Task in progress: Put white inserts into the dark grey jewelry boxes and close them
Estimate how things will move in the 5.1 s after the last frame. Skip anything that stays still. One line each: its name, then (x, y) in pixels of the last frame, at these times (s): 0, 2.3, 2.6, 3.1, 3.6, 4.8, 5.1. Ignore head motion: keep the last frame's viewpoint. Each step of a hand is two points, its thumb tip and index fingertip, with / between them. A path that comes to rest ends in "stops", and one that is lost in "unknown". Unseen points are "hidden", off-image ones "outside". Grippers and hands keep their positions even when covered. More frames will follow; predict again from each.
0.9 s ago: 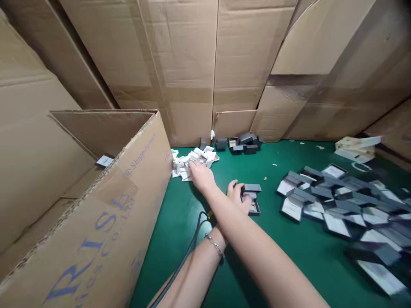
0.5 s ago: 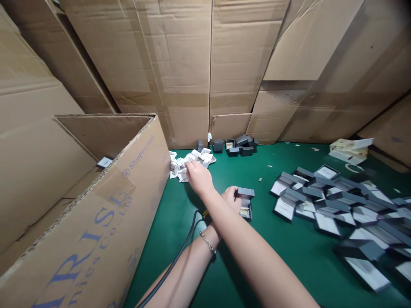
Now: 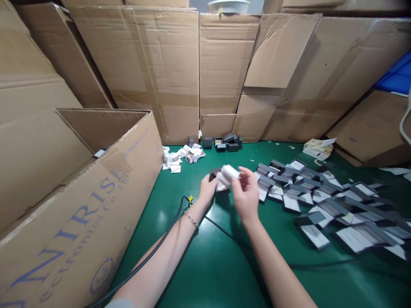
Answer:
dark grey hinged jewelry box: (220, 182) (227, 185) (227, 185) (228, 186) (214, 185) (225, 184) (223, 180)
white padded insert: (229, 175) (233, 187) (233, 187) (233, 187) (233, 187) (238, 189) (234, 190)
left hand: (221, 178)/(221, 177) (223, 184)/(223, 182) (223, 183)/(223, 182) (224, 184)/(223, 182) (213, 180)/(212, 179) (227, 183)/(224, 175) (224, 182)/(221, 177)

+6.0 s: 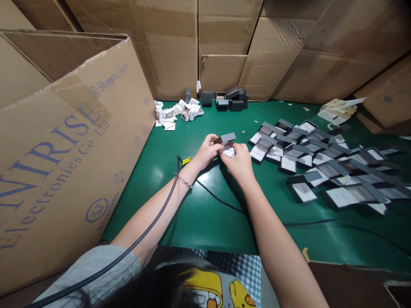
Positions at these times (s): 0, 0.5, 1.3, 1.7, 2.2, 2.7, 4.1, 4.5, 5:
dark grey hinged jewelry box: (226, 144) (222, 146) (218, 146) (223, 143) (228, 149) (232, 150) (234, 153) stops
white padded insert: (229, 151) (228, 151) (223, 141) (229, 137) (229, 138) (232, 146) (232, 152) stops
left hand: (224, 146)/(217, 139) (222, 136)/(222, 136) (208, 129)/(218, 132) (209, 130)/(222, 134) (223, 141)/(224, 136) (227, 142)/(229, 137) (229, 147)/(230, 142) (233, 149)/(231, 141) (232, 149)/(231, 142)
right hand: (223, 154)/(226, 144) (225, 155)/(226, 144) (220, 148)/(236, 131) (229, 144)/(238, 137) (236, 143)/(239, 134) (238, 138)/(238, 140) (232, 143)/(236, 137) (238, 138)/(236, 137) (237, 141)/(235, 137)

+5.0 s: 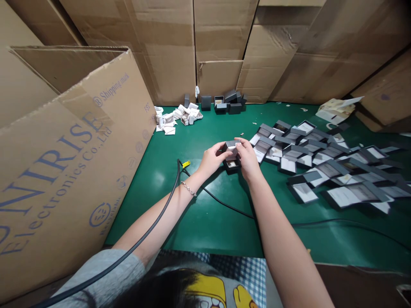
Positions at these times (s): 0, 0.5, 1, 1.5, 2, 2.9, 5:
white padded insert: (232, 154) (228, 147) (227, 147) (227, 146) (226, 147) (228, 152) hidden
right hand: (236, 143)/(234, 139) (231, 148)/(228, 142) (230, 151)/(228, 142) (231, 150)/(228, 142) (230, 150)/(227, 142) (230, 145)/(227, 145) (186, 122)/(193, 119)

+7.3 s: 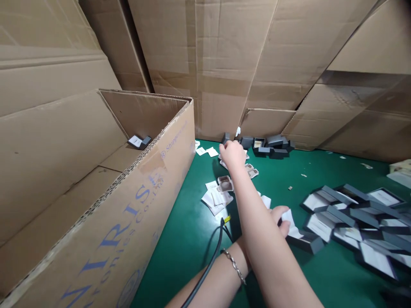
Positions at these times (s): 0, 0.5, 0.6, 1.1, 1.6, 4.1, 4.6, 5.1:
dark grey hinged jewelry box: (302, 238) (304, 242) (303, 241) (302, 240) (305, 242) hidden (300, 231) (260, 194)
white padded insert: (289, 222) (291, 222) (290, 221) (289, 222) (292, 224) hidden (287, 217) (255, 191)
flat white lid insert: hidden hidden hidden (230, 154) (230, 154) hidden hidden (272, 208)
right hand: (221, 147)/(224, 150) (233, 156)/(235, 160) (232, 153)/(234, 157) (198, 159)/(200, 150) (209, 160)/(206, 158) (226, 161)/(223, 157) (222, 157)/(219, 160) (282, 218)/(271, 211)

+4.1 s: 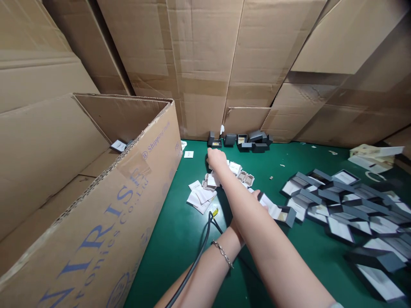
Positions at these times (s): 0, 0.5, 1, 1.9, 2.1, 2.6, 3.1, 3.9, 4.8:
dark grey hinged jewelry box: hidden (286, 218) (254, 198) (271, 201) (275, 202) (291, 211) (291, 214) (302, 224) (304, 227)
white padded insert: hidden (276, 208) (252, 199) (280, 210) (283, 211) (300, 227) (300, 231) (305, 240) (309, 244)
flat white lid insert: hidden hidden (252, 197) (270, 194) (274, 193) (266, 194) (264, 195) (276, 202) (275, 205)
right hand: (213, 158)/(209, 155) (208, 154)/(205, 158) (258, 203)/(249, 198) (274, 199)/(274, 191) (281, 196)/(279, 193) (278, 200)/(271, 195) (275, 200)/(268, 198) (275, 197)/(286, 193) (284, 203)/(277, 197)

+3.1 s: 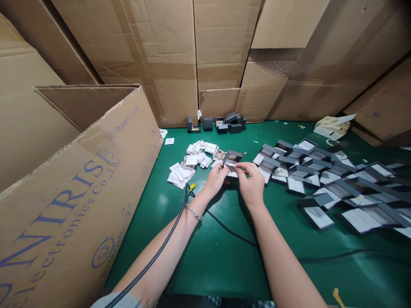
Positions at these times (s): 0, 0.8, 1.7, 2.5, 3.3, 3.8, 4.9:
dark grey hinged jewelry box: (232, 166) (241, 173) (242, 174) (241, 174) (243, 175) (243, 175) hidden
white padded insert: (232, 174) (237, 181) (239, 183) (237, 182) (242, 181) (242, 181) hidden
flat white lid insert: (231, 165) (241, 169) (240, 172) (240, 170) (240, 173) hidden hidden
left hand: (230, 168)/(232, 168) (233, 176)/(235, 174) (232, 179)/(233, 179) (234, 175)/(231, 180) (229, 174)/(233, 167) (219, 166)/(224, 164) (232, 179)/(237, 176)
right hand: (238, 167)/(234, 167) (239, 165)/(249, 161) (246, 168)/(242, 165) (241, 168)/(239, 167) (255, 173)/(254, 163) (231, 168)/(233, 161) (234, 120)/(237, 113)

